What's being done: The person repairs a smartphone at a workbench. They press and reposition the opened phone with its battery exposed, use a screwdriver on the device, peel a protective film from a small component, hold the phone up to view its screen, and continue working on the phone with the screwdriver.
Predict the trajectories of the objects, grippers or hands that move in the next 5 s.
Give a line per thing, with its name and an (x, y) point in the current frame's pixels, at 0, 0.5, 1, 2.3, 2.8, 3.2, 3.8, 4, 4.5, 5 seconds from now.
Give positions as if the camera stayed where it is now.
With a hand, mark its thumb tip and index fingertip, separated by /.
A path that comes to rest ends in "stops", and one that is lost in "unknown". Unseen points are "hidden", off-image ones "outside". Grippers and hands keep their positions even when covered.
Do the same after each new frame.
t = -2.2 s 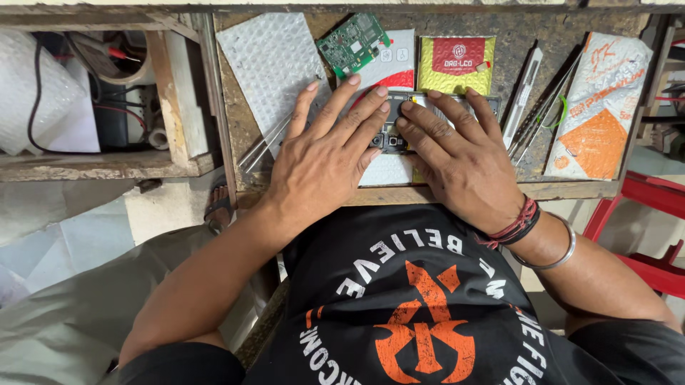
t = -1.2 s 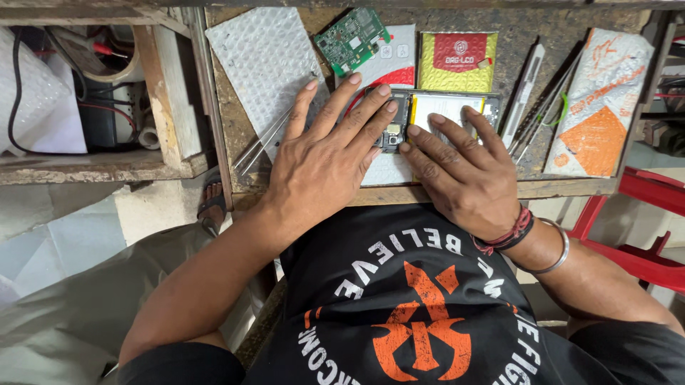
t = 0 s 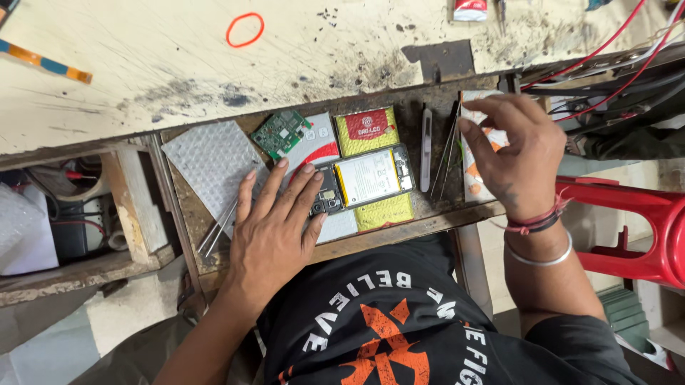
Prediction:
opened smartphone with exposed battery: (355, 181) (355, 181) (355, 181) (355, 181) (355, 181) (355, 181) (355, 181) (355, 181) (359, 206) (356, 209)
blue precision screwdriver: hidden hidden hidden hidden (431, 16) (397, 33) (399, 130) (371, 167) (359, 181) (355, 198)
left hand: (323, 216)/(318, 176) (336, 210)/(331, 173) (346, 206)/(340, 171) (335, 240)/(328, 200) (334, 236)/(327, 196) (339, 235)/(330, 193) (337, 231)/(329, 196) (338, 232)/(325, 203) (331, 235)/(321, 220) (323, 233)/(314, 225)
right hand: (465, 120)/(473, 109) (519, 0)/outside outside outside (441, 15)/(447, 1) (387, 40)/(396, 27) (387, 142)/(403, 121) (362, 175)/(384, 134) (351, 189)/(373, 146) (349, 206)/(365, 171)

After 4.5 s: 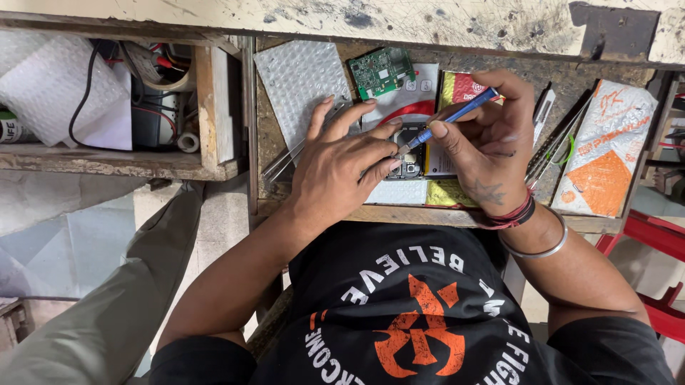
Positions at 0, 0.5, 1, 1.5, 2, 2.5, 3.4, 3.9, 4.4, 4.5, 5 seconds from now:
opened smartphone with exposed battery: (430, 152) (425, 154) (422, 155) (430, 151) (445, 148) (444, 146) (432, 134) (429, 120) (431, 106) stops
blue precision screwdriver: (448, 120) (441, 134) (430, 141) (470, 135) (426, 174) (405, 196) hidden hidden hidden hidden hidden
left hand: (399, 166)/(393, 150) (391, 163)/(384, 153) (388, 162)/(380, 152) (391, 166)/(394, 138) (392, 165)/(399, 136) (391, 162)/(398, 133) (382, 149)/(390, 117) (375, 138)/(388, 102) (373, 126)/(388, 95) (373, 124)/(389, 93) (370, 120)/(388, 90)
right hand: (436, 126)/(479, 85) (429, 143)/(465, 106) (423, 150)/(453, 114) (452, 145)/(509, 106) (418, 184)/(436, 151) (401, 209)/(380, 207) (388, 187)/(366, 177) (384, 171)/(365, 149) (386, 157)/(366, 136) (385, 155)/(364, 130) (382, 156)/(366, 130)

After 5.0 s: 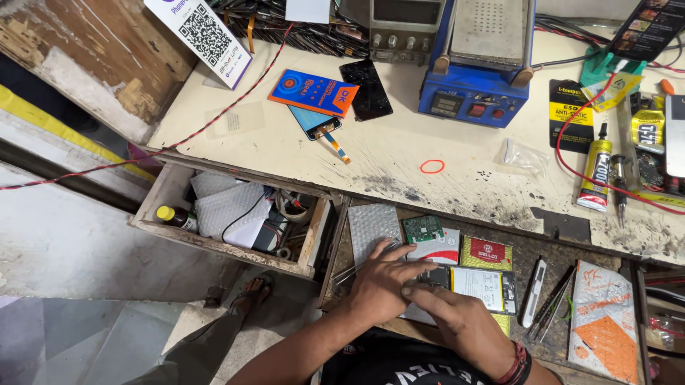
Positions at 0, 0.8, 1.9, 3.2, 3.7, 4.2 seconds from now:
opened smartphone with exposed battery: (468, 286) (463, 287) (460, 299) (447, 292) stops
blue precision screwdriver: hidden (490, 265) (536, 173) (461, 258) (455, 259) (453, 265)
left hand: (415, 287)/(432, 266) (426, 290)/(434, 264) (419, 299)/(428, 274) (421, 276)/(419, 267) stops
right hand: (424, 320)/(413, 293) (483, 273)/(514, 245) (519, 172)/(560, 160) (449, 265)/(475, 233) (443, 268)/(470, 236) (442, 272)/(466, 241)

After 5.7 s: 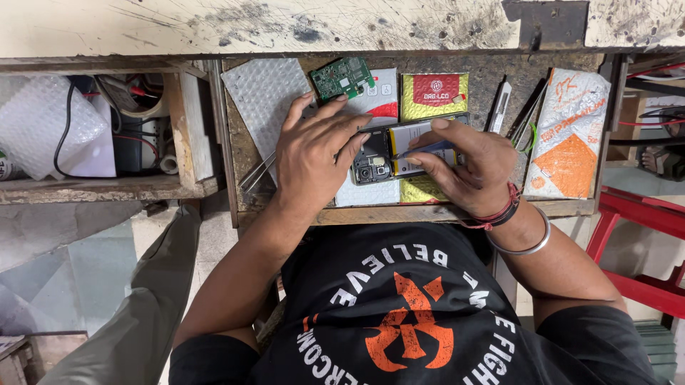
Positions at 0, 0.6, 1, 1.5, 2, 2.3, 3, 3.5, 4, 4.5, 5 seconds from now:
opened smartphone with exposed battery: (407, 148) (407, 148) (403, 149) (398, 144) (400, 144) (399, 143) (403, 141) (409, 145) (412, 143) (404, 143) (391, 138)
blue precision screwdriver: (425, 149) (411, 156) hidden hidden hidden hidden hidden outside outside (426, 79) (408, 80)
left hand: (365, 135)/(363, 121) (364, 137)/(365, 120) (359, 132)/(363, 117) (354, 131)/(360, 115) (355, 130)/(359, 115) (355, 130)/(361, 115) (359, 131)/(364, 117) (366, 131)/(368, 116) (368, 129)/(370, 116) (374, 130)/(365, 111) (363, 118)/(357, 110)
right hand: (410, 158)/(438, 122) (404, 169)/(414, 141) (400, 172)/(386, 151) (388, 173)/(375, 147) (388, 165)/(369, 133) (383, 168)/(372, 137) (395, 168)/(376, 140) outside outside (407, 95)/(447, 39) (395, 93)/(429, 38)

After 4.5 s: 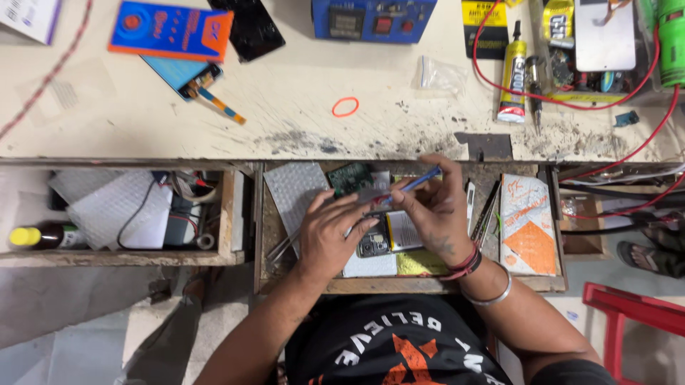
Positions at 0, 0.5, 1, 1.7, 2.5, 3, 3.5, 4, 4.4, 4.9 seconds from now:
blue precision screwdriver: (411, 184) (398, 185) (394, 186) (401, 194) (410, 206) (402, 210) (394, 213) (393, 217) (390, 221) (396, 221)
left hand: (374, 220)/(367, 207) (366, 212)/(360, 205) (363, 212)/(358, 204) (369, 223)/(361, 207) (366, 227)/(365, 215) stops
right hand: (398, 195)/(423, 159) (389, 193)/(411, 158) (385, 196)/(406, 161) (387, 206)/(411, 169) (395, 216)/(409, 181) (396, 233)/(385, 210) (387, 225)/(384, 198) (391, 222)/(389, 200) (391, 223)/(389, 206) (393, 226)/(392, 202)

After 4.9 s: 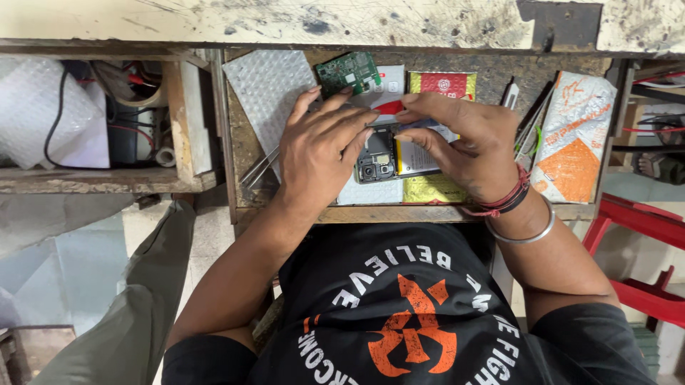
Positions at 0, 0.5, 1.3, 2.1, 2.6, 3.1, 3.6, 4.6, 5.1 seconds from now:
blue precision screwdriver: (412, 125) (406, 124) outside outside (443, 84) (436, 97) (430, 108) (409, 180) (415, 177)
left hand: (369, 131)/(370, 115) (370, 129)/(371, 115) (373, 125)/(377, 111) (379, 125)/(380, 108) (383, 130)/(375, 111) (374, 126)/(364, 122) (383, 133)/(371, 116) stops
right hand: (406, 131)/(410, 99) (399, 129)/(397, 96) outside outside (429, 87)/(470, 48) (418, 102)/(465, 63) (412, 113)/(461, 74) (419, 189)/(420, 170) (413, 189)/(410, 167)

